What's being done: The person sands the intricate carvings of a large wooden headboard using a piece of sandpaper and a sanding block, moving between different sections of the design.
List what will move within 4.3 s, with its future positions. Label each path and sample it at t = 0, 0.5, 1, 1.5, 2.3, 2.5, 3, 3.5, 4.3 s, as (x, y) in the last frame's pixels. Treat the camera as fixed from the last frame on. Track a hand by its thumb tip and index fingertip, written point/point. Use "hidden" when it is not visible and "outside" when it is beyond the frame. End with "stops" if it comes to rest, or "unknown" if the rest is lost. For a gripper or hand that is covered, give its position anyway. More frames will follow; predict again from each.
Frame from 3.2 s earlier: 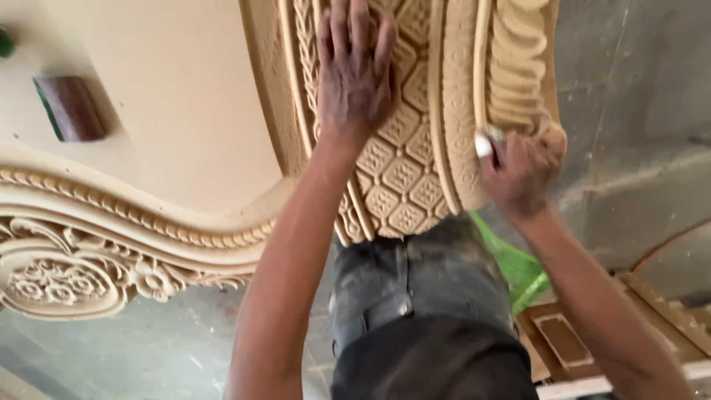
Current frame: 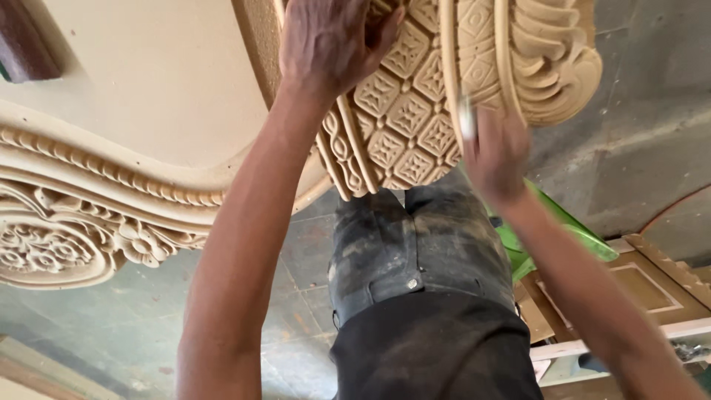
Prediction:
small folded piece of green-backed sandpaper: (469, 111) (494, 191) (471, 167) (450, 145) (466, 151) (507, 146) (502, 149) (495, 109) hidden
right hand: (468, 105)/(472, 97) (488, 177)/(494, 177) outside (452, 158)/(456, 138) (473, 153)/(468, 138) (498, 156)/(515, 132) (504, 154)/(524, 115) (499, 128)/(512, 101) outside

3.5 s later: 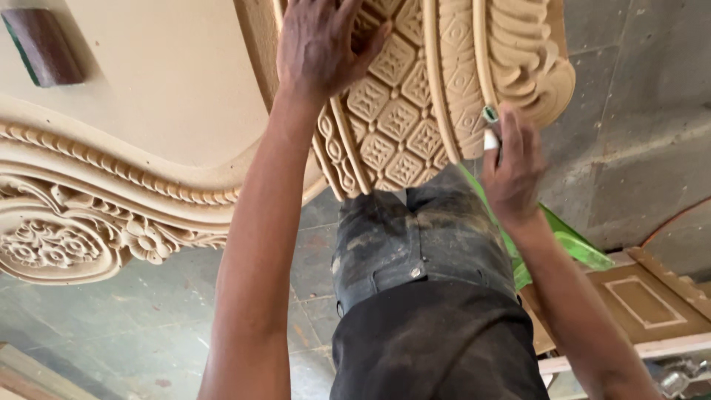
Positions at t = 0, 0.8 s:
right hand: (495, 134)/(507, 109) outside

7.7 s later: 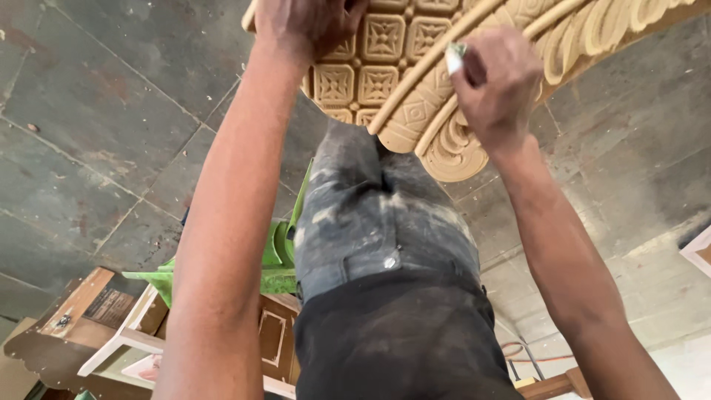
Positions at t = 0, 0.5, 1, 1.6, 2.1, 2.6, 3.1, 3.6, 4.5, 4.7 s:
small folded piece of green-backed sandpaper: (464, 58) (460, 94) (456, 65) (440, 66) (464, 54) (462, 60) (488, 72) (480, 83) (542, 20) (510, 23)
right hand: (463, 60)/(471, 57) (453, 82)/(462, 75) (458, 55)/(463, 52) (439, 69)/(447, 62) (459, 51)/(463, 43) (468, 64)/(472, 53) (483, 68)/(487, 61) (481, 64)/(485, 69) (532, 33)/(531, 28) (510, 33)/(514, 24)

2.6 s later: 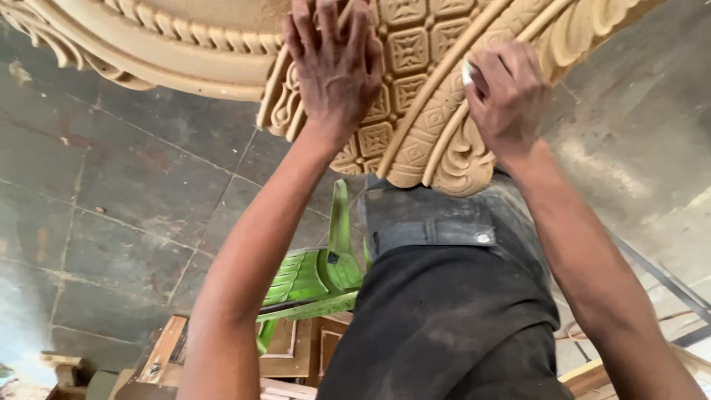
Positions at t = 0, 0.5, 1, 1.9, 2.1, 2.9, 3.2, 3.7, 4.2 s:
small folded piece of green-backed sandpaper: (473, 72) (501, 76) (496, 87) (542, 14) (511, 25) (551, 5) (548, 20) outside outside
left hand: (370, 32)/(360, 0) (374, 30)/(368, 12) (372, 28)/(368, 1) outside (362, 6)/outside (450, 31)/outside (458, 31)/outside (453, 25)/outside (453, 27)/outside
right hand: (480, 74)/(482, 64) (495, 73)/(498, 67) (492, 70)/(498, 73) (535, 28)/(532, 25) (513, 34)/(515, 26) (548, 6)/outside (551, 11)/(548, 8) (540, 2)/(536, 1) (561, 2)/(557, 6)

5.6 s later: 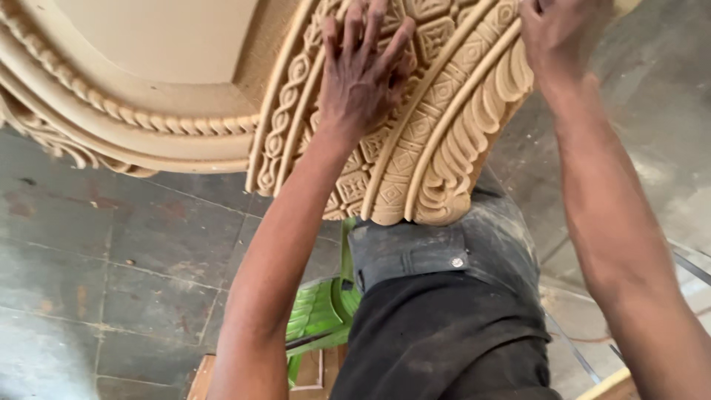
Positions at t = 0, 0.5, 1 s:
right hand: (551, 11)/(558, 9) (549, 16)/(543, 21) (519, 22)/(540, 10)

